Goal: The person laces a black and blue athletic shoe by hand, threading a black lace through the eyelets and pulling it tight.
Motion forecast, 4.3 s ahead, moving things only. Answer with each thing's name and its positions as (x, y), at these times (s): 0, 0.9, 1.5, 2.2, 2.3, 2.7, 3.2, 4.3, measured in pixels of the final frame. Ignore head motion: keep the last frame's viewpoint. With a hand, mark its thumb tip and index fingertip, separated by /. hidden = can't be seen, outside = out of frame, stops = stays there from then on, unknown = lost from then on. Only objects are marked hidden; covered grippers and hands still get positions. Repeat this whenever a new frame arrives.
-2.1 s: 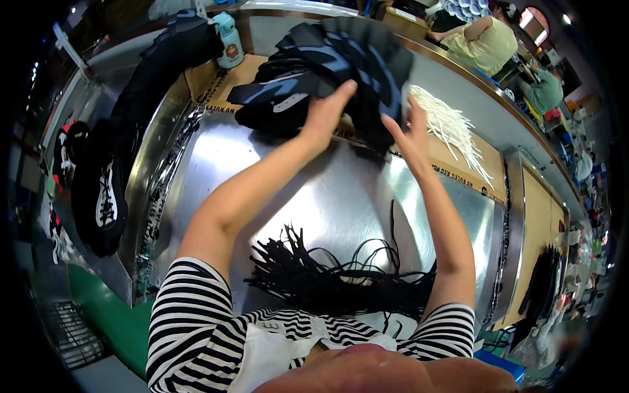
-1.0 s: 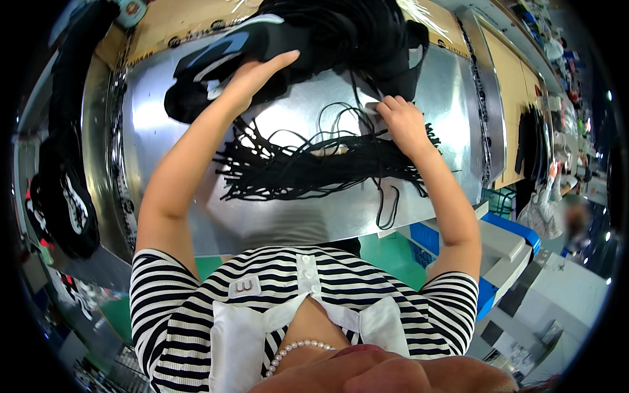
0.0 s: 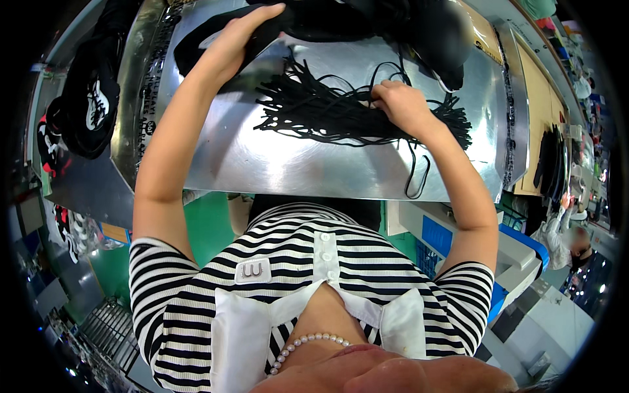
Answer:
stack of black and blue shoe uppers: (359, 18) (410, 56) stops
black and blue shoe upper: (231, 34) (299, 75) (305, 149) (328, 149) (324, 145) (295, 144) (300, 137) (308, 129)
black shoelace: hidden hidden hidden hidden (462, 166) (496, 198) (380, 146) (353, 159)
small lacing awl: (479, 107) (457, 97) (459, 86) hidden hidden hidden (391, 96) (376, 134)
bundle of black shoelaces: (359, 113) (405, 104) (411, 95) stops
left hand: (278, 8)/(286, 20) (224, 81)/(247, 69) (246, 135)/(258, 122) (318, 175)/(334, 154) (314, 170)/(327, 151) (279, 161)/(288, 141) (293, 158)/(297, 141) (314, 103)/(323, 115)
right hand: (378, 102)/(377, 96) (454, 101)/(453, 91) (471, 95)/(462, 77) (531, 157)/(527, 144) (467, 163)/(469, 158) (520, 224)/(523, 217) (379, 104)/(382, 108) (360, 124)/(357, 121)

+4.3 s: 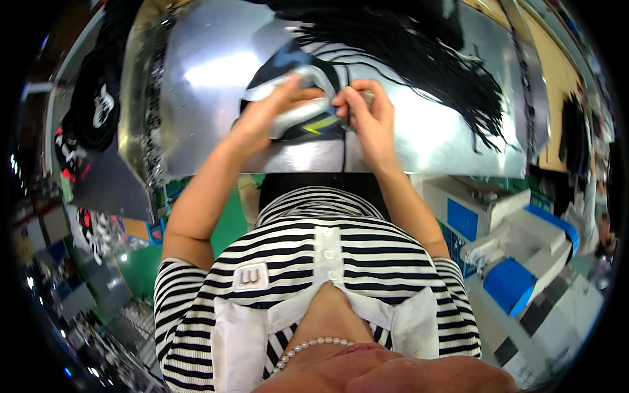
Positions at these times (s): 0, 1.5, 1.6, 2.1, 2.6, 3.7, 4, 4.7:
black and blue shoe upper: (295, 103) (291, 87) (291, 87) (291, 87) (291, 87) (315, 76) (307, 86) (301, 97)
black shoelace: (346, 128) (360, 72) (360, 72) (360, 72) (360, 72) (352, 118) (358, 138) (355, 132)
left hand: (294, 76)/(313, 90) (248, 158)/(245, 151) (249, 194)/(247, 188) (286, 211)/(285, 212) (277, 189)/(272, 186) (326, 78)/(341, 80) (332, 87)/(338, 90) (346, 108)/(343, 93)
right hand: (347, 90)/(344, 88) (380, 159)/(382, 163) (375, 156)/(376, 159) (380, 149)/(381, 151) (460, 215)/(459, 216) (345, 91)/(344, 94) (341, 102)/(345, 98) (358, 99)/(361, 87)

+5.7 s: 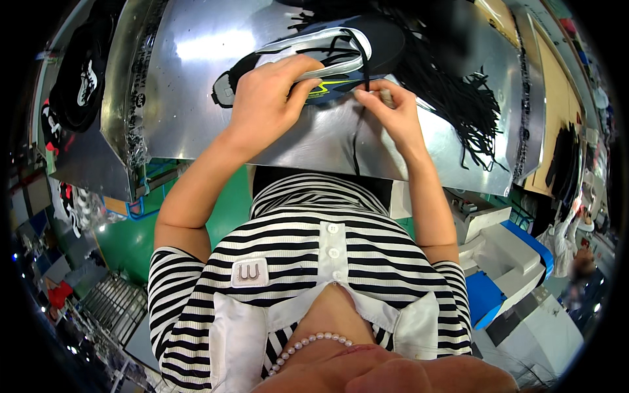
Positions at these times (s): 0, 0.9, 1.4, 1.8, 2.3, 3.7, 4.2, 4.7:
black and blue shoe upper: (319, 64) (319, 97) (316, 89) (323, 91) (332, 99) (324, 105) (327, 89) (345, 91)
black shoelace: (365, 84) (343, 102) (352, 105) (346, 102) (362, 116) (343, 133) (241, 64) (371, 116)
small lacing awl: (385, 94) (369, 95) (377, 89) (367, 116) (364, 119) (405, 104) (413, 100) (395, 116)
left hand: (314, 80)/(315, 68) (323, 110)/(327, 88) (339, 96)/(324, 94) (341, 93)/(326, 96) (338, 115)/(348, 100) (325, 104)/(327, 104) (149, 62)/(148, 64) (359, 96)/(361, 92)
right hand: (357, 93)/(358, 91) (343, 94)/(345, 83) (361, 87)/(373, 75) (361, 116)/(363, 110) (360, 123)/(371, 109) (376, 98)/(395, 99) (391, 93)/(402, 96) (373, 111)/(374, 106)

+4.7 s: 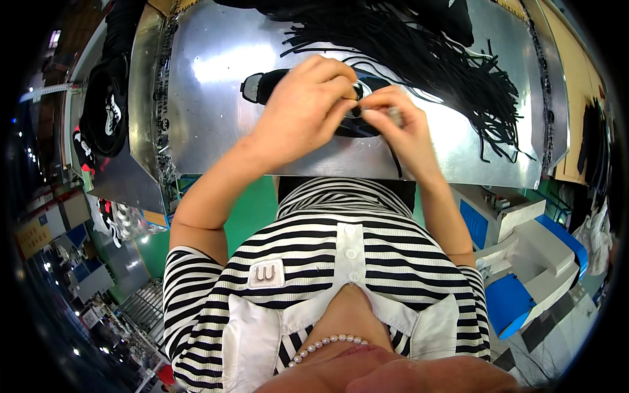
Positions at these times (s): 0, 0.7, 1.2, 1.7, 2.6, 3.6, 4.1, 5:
black and blue shoe upper: (329, 98) (315, 104) (305, 112) (312, 108) (318, 109) (316, 108) (322, 108) (334, 114)
black shoelace: (369, 118) (358, 102) (339, 115) (336, 106) (342, 113) (347, 104) (344, 101) (344, 115)
small lacing awl: (393, 115) (389, 96) (368, 100) (351, 110) (367, 72) (373, 67) (352, 128) hidden
left hand: (348, 101)/(347, 96) (302, 110)/(298, 101) (312, 90)/(322, 111) (323, 102)/(320, 109) (322, 103)/(323, 111) (316, 129)/(315, 121) (324, 114)/(317, 104) (332, 129)/(332, 119)
right hand: (369, 113)/(371, 107) (364, 92)/(358, 88) (336, 100)/(344, 82) (334, 115)/(346, 99) (363, 76)/(359, 66) (369, 60)/(365, 51) (350, 133)/(352, 121) (350, 131)/(355, 119)

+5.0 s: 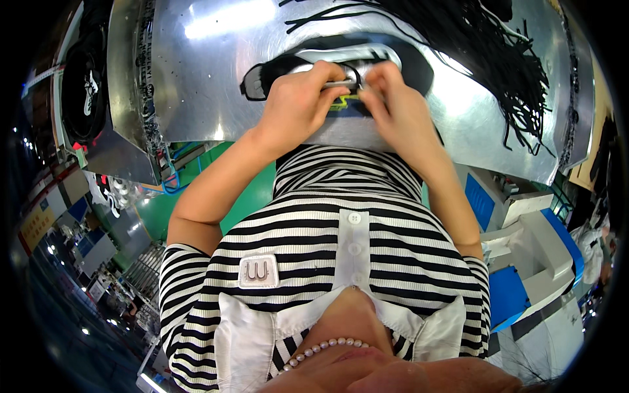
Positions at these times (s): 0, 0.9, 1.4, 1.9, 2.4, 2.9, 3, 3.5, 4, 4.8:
black and blue shoe upper: (344, 74) (345, 84) (327, 88) (326, 84) (341, 69) (343, 68) (344, 69) (338, 39) (341, 25) (349, 53)
black shoelace: (356, 77) (377, 69) (353, 93) (346, 88) (368, 68) (365, 65) (366, 66) (361, 42) (377, 55) (378, 45)
small lacing awl: hidden (436, 30) (371, 63) (363, 75) (426, 76) (409, 69) (411, 68) (400, 90) (387, 115) (418, 40)
left hand: (341, 91)/(341, 80) (341, 110)/(343, 89) (339, 83)/(328, 58) (335, 82)/(328, 52) (332, 69)/(332, 40) (314, 53)/(317, 25) (315, 68)/(306, 37) (343, 44)/(336, 29) (347, 49)/(343, 33) (362, 74)/(353, 56)
right hand: (362, 95)/(368, 82) (400, 33)/(401, 26) (352, 71)/(351, 57) (361, 86)/(363, 72) (407, 76)/(413, 64) (387, 78)/(405, 61) (392, 74)/(407, 61) (382, 171)/(379, 157) (361, 120)/(366, 123) (390, 33)/(397, 23)

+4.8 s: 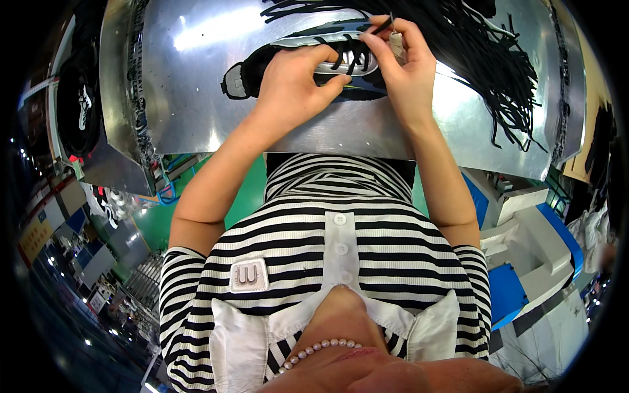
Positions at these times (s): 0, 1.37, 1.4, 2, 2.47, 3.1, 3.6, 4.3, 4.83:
black and blue shoe upper: (329, 61) (328, 71) (327, 71) (328, 79) (336, 86) (314, 88) (312, 83) (310, 82) (321, 79)
black shoelace: (356, 51) (361, 86) (359, 105) (359, 108) (366, 80) (339, 93) (339, 90) (338, 87) (344, 83)
small lacing awl: (396, 43) hidden hidden (372, 75) (448, 30) (370, 69) (373, 61) stops
left hand: (343, 81)/(333, 63) (341, 100)/(337, 93) (341, 101)/(339, 94) (338, 103)/(342, 94) (340, 108)/(339, 100) (318, 67)/(303, 47) (328, 80)/(313, 62) (325, 76)/(321, 58) (323, 76)/(316, 40)
right hand: (367, 38)/(374, 27) (401, 93)/(399, 76) (381, 92)/(373, 75) (352, 89)/(353, 74) (421, 25)/(426, 8) (343, 83)/(345, 80) (344, 68)/(348, 50) (348, 76)/(341, 50) (363, 58)/(365, 43)

